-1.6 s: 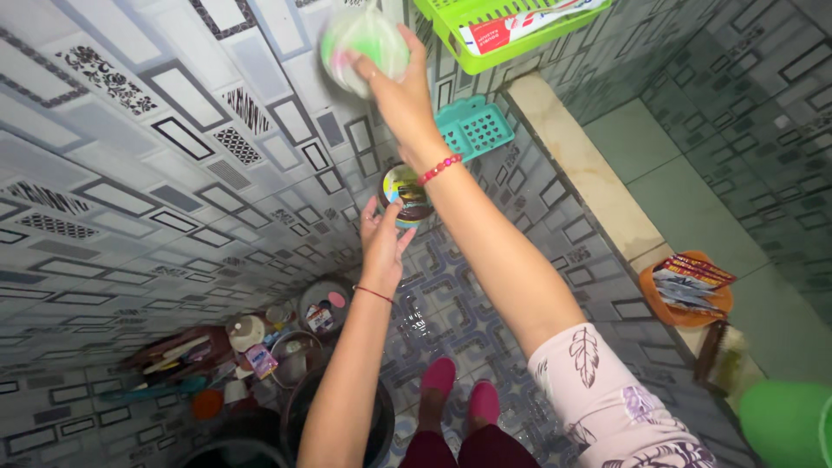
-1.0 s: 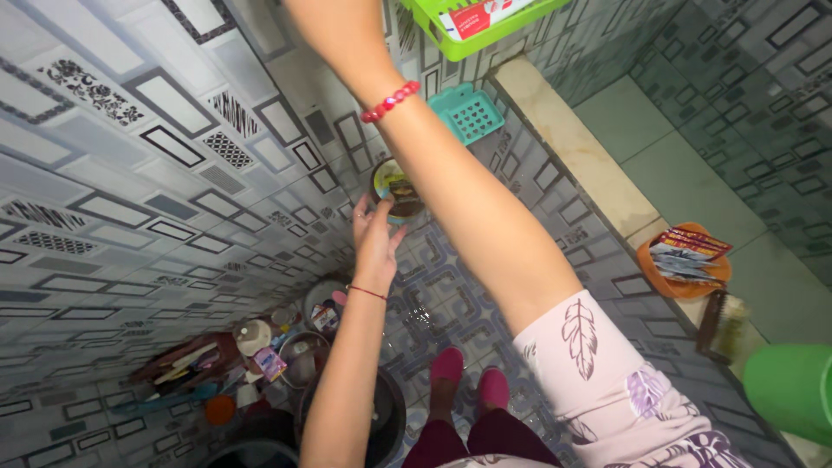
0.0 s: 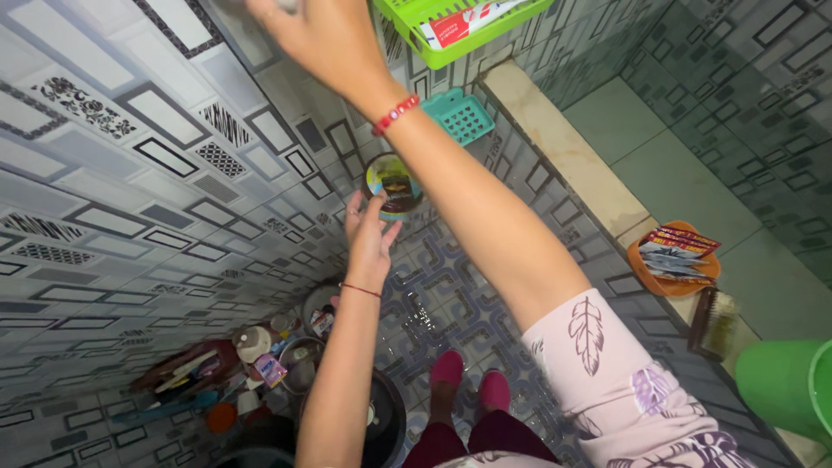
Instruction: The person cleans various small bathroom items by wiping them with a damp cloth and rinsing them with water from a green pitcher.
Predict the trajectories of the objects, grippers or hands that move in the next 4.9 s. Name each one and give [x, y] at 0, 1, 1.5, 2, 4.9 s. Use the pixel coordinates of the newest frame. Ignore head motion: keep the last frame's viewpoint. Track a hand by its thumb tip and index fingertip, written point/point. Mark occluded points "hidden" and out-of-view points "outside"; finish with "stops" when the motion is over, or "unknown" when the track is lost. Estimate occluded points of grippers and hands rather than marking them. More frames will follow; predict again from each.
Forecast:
round body scrub jar with colorful lid: [393, 183] [383, 99] [387, 91] [382, 87] [388, 80]
left hand: [381, 196]/[362, 189] [356, 99]/[341, 72] [367, 93]/[346, 58] [367, 90]/[344, 51] [365, 67]/[348, 42]

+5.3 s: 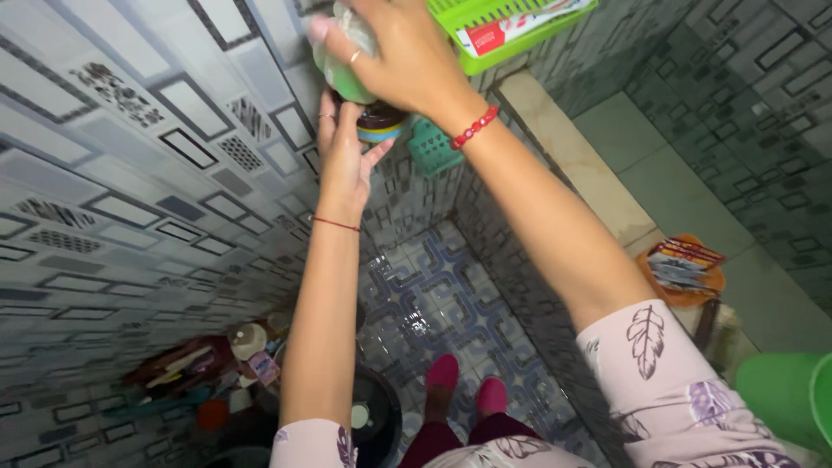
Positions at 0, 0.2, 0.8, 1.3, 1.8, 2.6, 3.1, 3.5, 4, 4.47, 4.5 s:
white and green mesh bath sponge: [348, 55] [361, 89] [483, 204] [600, 222] [603, 199] [552, 100] [549, 93] [571, 141] [587, 170] [556, 101] [554, 96]
round body scrub jar with colorful lid: [376, 114] [384, 155] [480, 246] [522, 258] [531, 239] [526, 209] [521, 205] [512, 198] [493, 201] [496, 208] [495, 208]
left hand: [355, 97]/[344, 77] [362, 134]/[349, 112] [474, 236]/[459, 209] [515, 259]/[501, 230] [525, 241]/[511, 215] [520, 214]/[505, 190] [515, 209]/[499, 186] [505, 203]/[486, 180] [485, 207]/[468, 184] [487, 214]/[470, 191] [487, 214]/[470, 191]
right hand: [328, 34]/[334, 2] [336, 122]/[349, 54] [478, 214]/[492, 189] [577, 223]/[615, 209] [571, 199]/[602, 179] [525, 116]/[546, 78] [528, 113]/[535, 84] [552, 164]/[559, 137] [565, 191]/[576, 158] [538, 119]/[546, 89] [536, 113]/[544, 84]

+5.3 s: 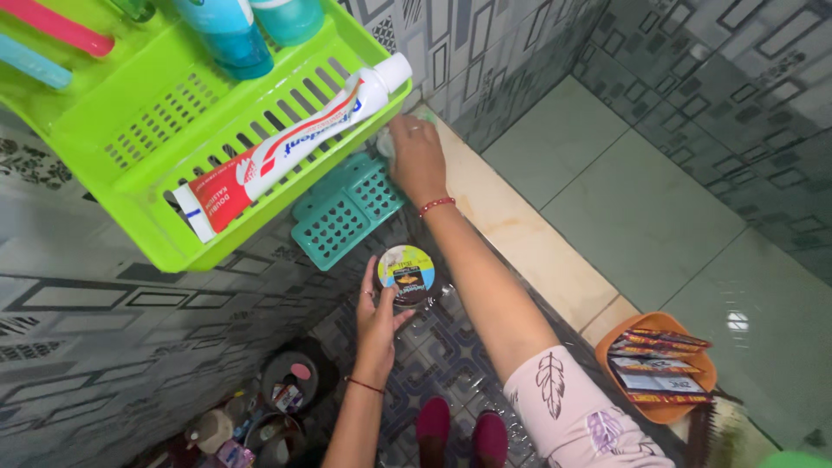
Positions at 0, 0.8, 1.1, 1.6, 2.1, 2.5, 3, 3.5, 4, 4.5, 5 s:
white and green mesh bath sponge: [400, 135] [476, 241] [464, 202] [428, 116] [441, 138] [490, 207] [502, 251] [421, 173] [393, 133] [427, 177] [485, 240]
round body scrub jar with colorful lid: [404, 276] [402, 279] [398, 286] [405, 279] [405, 286] [411, 299] [407, 305] [392, 295] [394, 292] [406, 298] [416, 299]
left hand: [394, 286]/[374, 258] [392, 290]/[370, 263] [390, 299]/[367, 271] [392, 294]/[373, 264] [392, 301]/[372, 268] [398, 313]/[380, 281] [392, 319]/[375, 289] [379, 310]/[362, 280] [381, 306]/[363, 278] [395, 312]/[376, 282] [403, 313]/[383, 280]
right hand: [400, 153]/[395, 120] [465, 259]/[465, 233] [457, 214]/[458, 187] [424, 136]/[418, 100] [443, 151]/[439, 126] [490, 223]/[492, 197] [485, 276]/[491, 242] [418, 188]/[404, 162] [396, 143]/[391, 122] [426, 194]/[420, 165] [477, 254]/[491, 224]

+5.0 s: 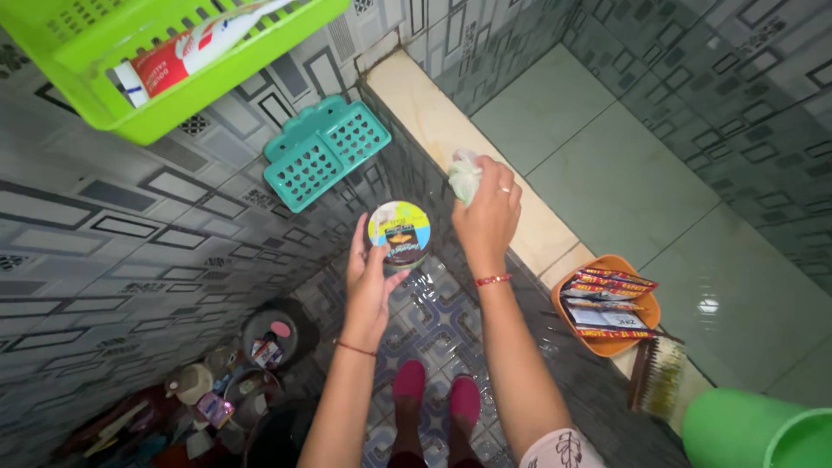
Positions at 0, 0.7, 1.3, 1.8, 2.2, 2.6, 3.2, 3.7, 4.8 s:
white and green mesh bath sponge: [469, 177] [415, 82] [397, 33] [381, 47] [384, 64] [431, 135] [453, 180] [432, 103] [491, 143]
round body scrub jar with colorful lid: [399, 234] [377, 163] [355, 160] [354, 171] [353, 177] [368, 206] [395, 228] [395, 215] [411, 250]
left hand: [385, 246]/[367, 216] [365, 174]/[345, 149] [342, 171]/[322, 146] [341, 183]/[324, 158] [340, 189]/[323, 162] [354, 219]/[335, 191] [383, 240]/[363, 211] [382, 227]/[364, 200] [397, 263]/[379, 229]
right hand: [461, 192]/[476, 160] [408, 105]/[412, 60] [399, 47]/[401, 10] [383, 64]/[376, 34] [388, 81]/[380, 51] [428, 158]/[430, 124] [447, 200]/[452, 164] [428, 123]/[429, 87] [488, 161]/[501, 130]

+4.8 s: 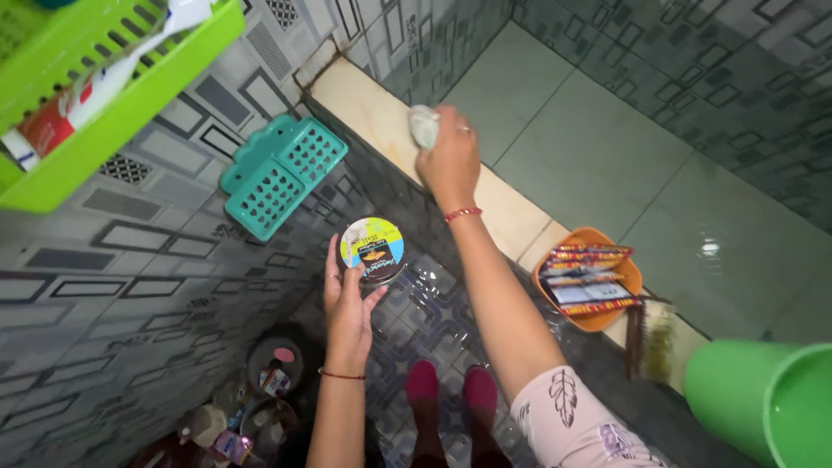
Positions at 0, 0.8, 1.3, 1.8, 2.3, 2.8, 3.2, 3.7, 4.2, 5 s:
white and green mesh bath sponge: [429, 127] [454, 210] [381, 148] [316, 89] [318, 99] [394, 164] [467, 206] [426, 130] [348, 61] [429, 140]
round body scrub jar with colorful lid: [372, 251] [375, 272] [365, 264] [348, 228] [322, 201] [327, 224] [332, 232] [336, 229] [322, 218] [344, 213]
left hand: [359, 267]/[337, 237] [363, 291]/[343, 260] [353, 283]/[332, 256] [338, 244]/[317, 221] [314, 216]/[288, 197] [317, 238]/[292, 218] [321, 247]/[298, 224] [325, 246]/[302, 222] [311, 235]/[290, 209] [334, 229]/[310, 204]
right hand: [431, 146]/[435, 112] [452, 236]/[450, 200] [384, 164]/[366, 134] [323, 103]/[303, 74] [327, 114]/[307, 83] [400, 191]/[388, 157] [459, 234]/[466, 194] [422, 149]/[423, 110] [349, 71]/[337, 36] [430, 163]/[433, 127]

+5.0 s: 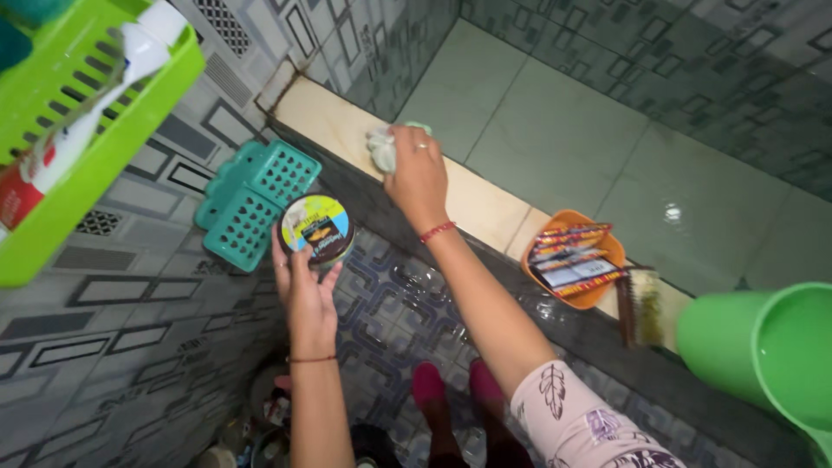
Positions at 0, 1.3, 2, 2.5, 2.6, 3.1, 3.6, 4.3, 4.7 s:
white and green mesh bath sponge: [391, 146] [464, 207] [457, 215] [470, 196] [470, 196] [470, 196] [470, 196] [470, 196] [466, 216]
round body scrub jar with colorful lid: [315, 230] [372, 225] [357, 186] [345, 145] [343, 138] [312, 96] [306, 80] [297, 88] [297, 88]
left hand: [305, 248]/[279, 225] [363, 244]/[335, 223] [346, 210]/[323, 206] [333, 167]/[314, 164] [331, 162]/[308, 165] [302, 117]/[293, 126] [298, 97]/[287, 109] [349, 170]/[351, 160] [421, 201]/[428, 195]
right hand: [395, 168]/[391, 132] [460, 227]/[464, 194] [430, 234]/[448, 192] [401, 170]/[403, 150] [378, 168]/[382, 134] [329, 134]/[345, 84] [319, 117]/[335, 65] [394, 156]/[385, 128] [492, 215]/[476, 203]

